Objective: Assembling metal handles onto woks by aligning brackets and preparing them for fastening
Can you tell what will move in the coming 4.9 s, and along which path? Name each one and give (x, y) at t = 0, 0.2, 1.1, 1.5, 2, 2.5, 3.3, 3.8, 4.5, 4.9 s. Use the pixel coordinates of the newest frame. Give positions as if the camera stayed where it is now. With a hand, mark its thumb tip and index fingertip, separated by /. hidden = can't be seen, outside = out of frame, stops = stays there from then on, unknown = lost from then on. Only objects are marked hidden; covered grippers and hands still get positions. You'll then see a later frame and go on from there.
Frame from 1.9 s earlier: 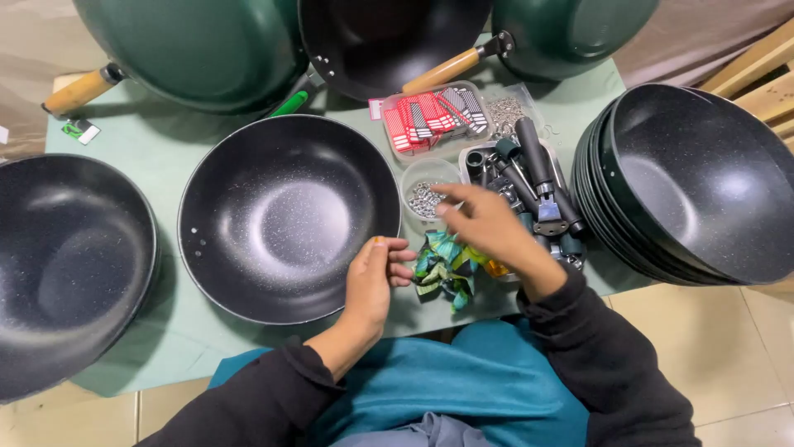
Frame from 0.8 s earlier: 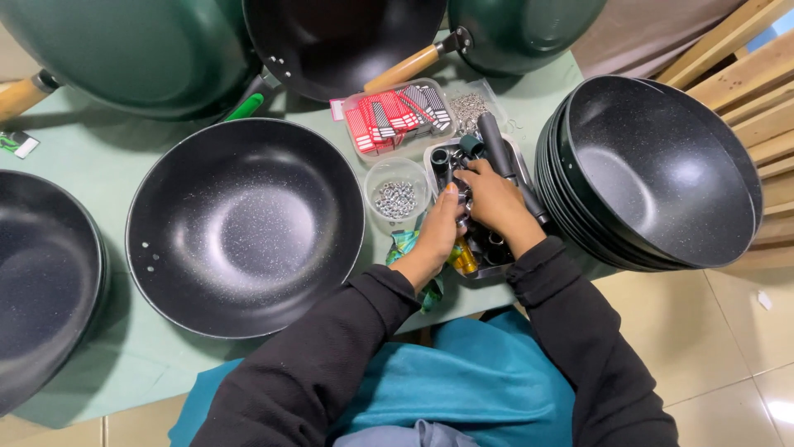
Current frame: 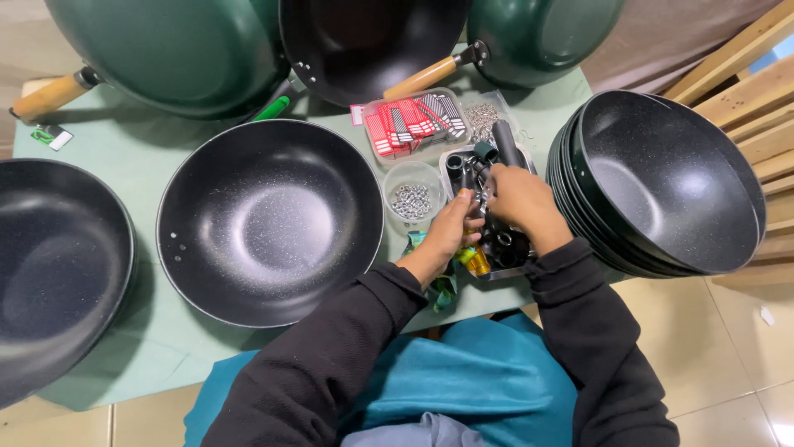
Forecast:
shiny metal handle bracket: hidden hidden (400, 138) (322, 181) (307, 189) (315, 191) (303, 189) (306, 188) stops
left hand: (464, 189)/(470, 192) (471, 192)/(474, 189) (380, 141)/(383, 139) (289, 177)/(294, 169) (319, 194)/(300, 176) (319, 203)/(316, 178) (300, 211)/(300, 181) (294, 216)/(295, 165) (295, 189)/(312, 185) (291, 189)/(306, 186)
right hand: (495, 196)/(494, 192) (506, 184)/(509, 165) (428, 117)/(419, 112) (346, 171)/(347, 157) (322, 206)/(323, 199) (320, 196)/(327, 184) (331, 190)/(316, 162) (325, 189)/(325, 153) (336, 176)/(326, 164) (334, 180)/(323, 174)

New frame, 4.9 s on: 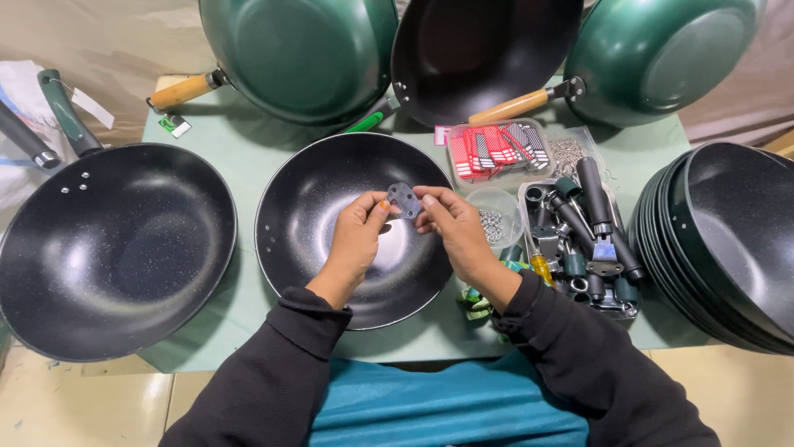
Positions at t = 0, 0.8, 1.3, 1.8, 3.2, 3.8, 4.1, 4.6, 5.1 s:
black speckled wok without a handle: (352, 230) (352, 230) (352, 230) (352, 230) (377, 237) (381, 238) (383, 238) stops
shiny metal handle bracket: (402, 201) (392, 205) (389, 206) (400, 222) (264, 236) (271, 239) (281, 238) (276, 222) (276, 224)
left hand: (384, 202)/(399, 201) (396, 213)/(385, 173) (395, 202)/(384, 191) (391, 219)/(395, 220) (263, 236)/(263, 236) (270, 241)/(269, 245) (283, 243)/(270, 241) (287, 227)/(281, 224) (286, 225)/(288, 227)
right hand: (427, 199)/(415, 191) (415, 216)/(413, 211) (416, 204)/(410, 198) (407, 214)/(401, 200) (421, 259)/(423, 248) stops

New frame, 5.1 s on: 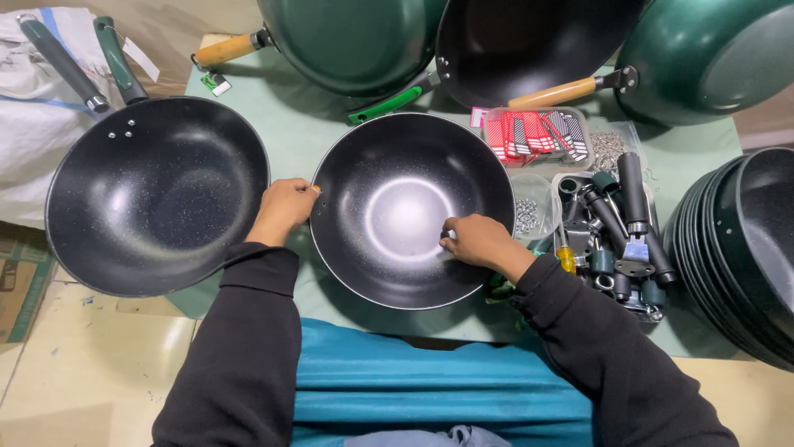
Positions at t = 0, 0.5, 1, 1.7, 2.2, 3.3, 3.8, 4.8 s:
shiny metal handle bracket: (304, 189) (301, 189) (291, 188) (289, 191) (289, 199) (290, 189) (296, 179) (293, 177)
left hand: (314, 191)/(315, 194) (317, 190)/(319, 190) (319, 189)/(306, 188) (304, 187)/(306, 195) (310, 192)/(308, 195) (310, 181)/(307, 191) (309, 170)/(312, 180) (307, 171)/(313, 180)
right hand: (444, 241)/(447, 232) (451, 235)/(452, 226) (452, 230)/(453, 222) (452, 231)/(453, 222) (449, 230)/(451, 222) (399, 307)/(402, 286) (391, 302)/(394, 298) (389, 303)/(389, 294)

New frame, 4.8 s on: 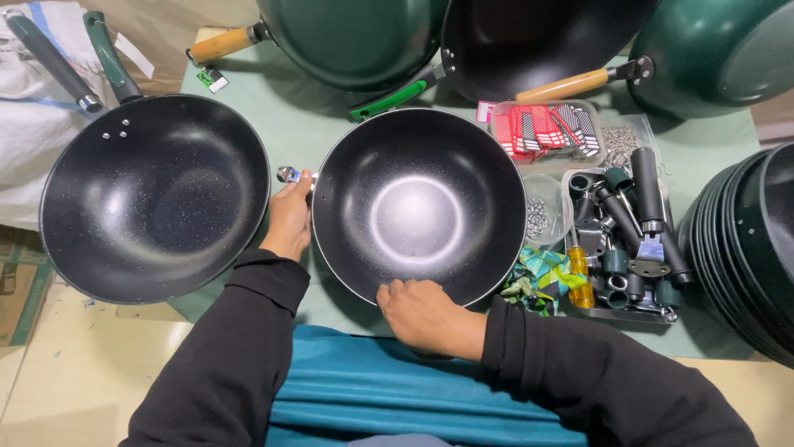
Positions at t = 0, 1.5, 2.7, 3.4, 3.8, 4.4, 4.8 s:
right hand: (395, 305)/(395, 296) (394, 304)/(393, 294) (547, 180)/(537, 175) (537, 204)/(533, 205) (529, 206)/(524, 206) (537, 188)/(538, 178) (535, 210)/(532, 203)

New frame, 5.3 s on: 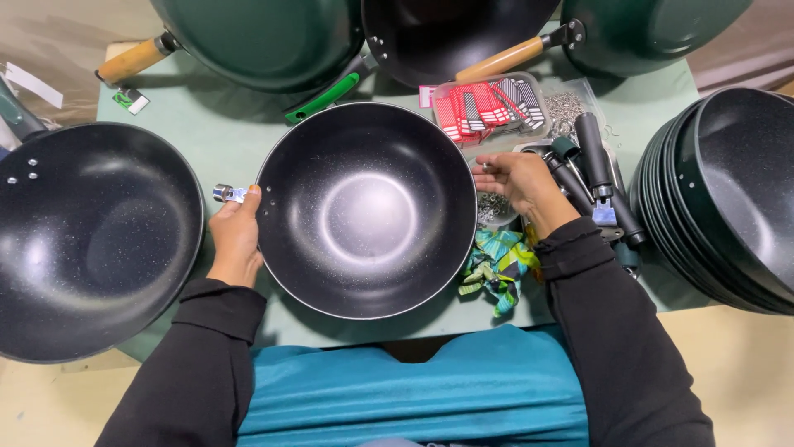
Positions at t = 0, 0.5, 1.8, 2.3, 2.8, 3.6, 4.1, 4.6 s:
small silver screw: (485, 166) (486, 165) (466, 158) hidden hidden hidden hidden hidden
right hand: (491, 159)/(479, 160) (486, 169)/(487, 161) (466, 159)/(469, 157) (338, 245)/(340, 250) (297, 299)/(293, 276) stops

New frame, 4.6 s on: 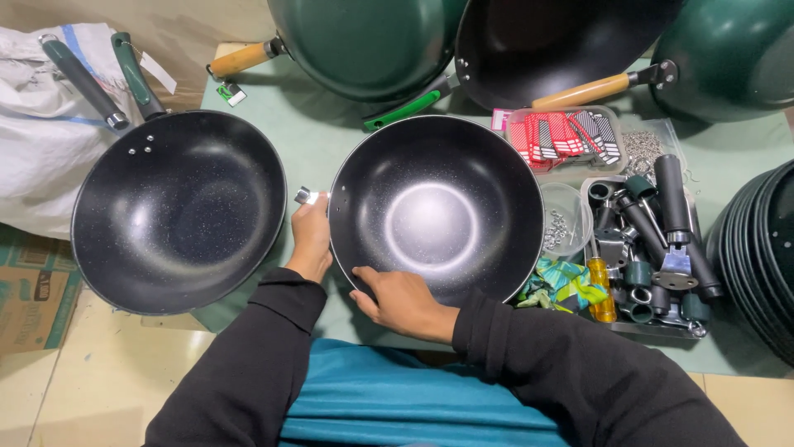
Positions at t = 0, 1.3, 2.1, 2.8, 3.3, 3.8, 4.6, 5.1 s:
shiny metal handle bracket: (310, 197) (311, 185) (314, 181) (313, 180) (310, 187) stops
left hand: (328, 198)/(333, 204) (319, 184)/(332, 184) (326, 190)/(332, 200) (327, 184)/(334, 185) (329, 189)/(328, 196) (331, 184)/(334, 189) stops

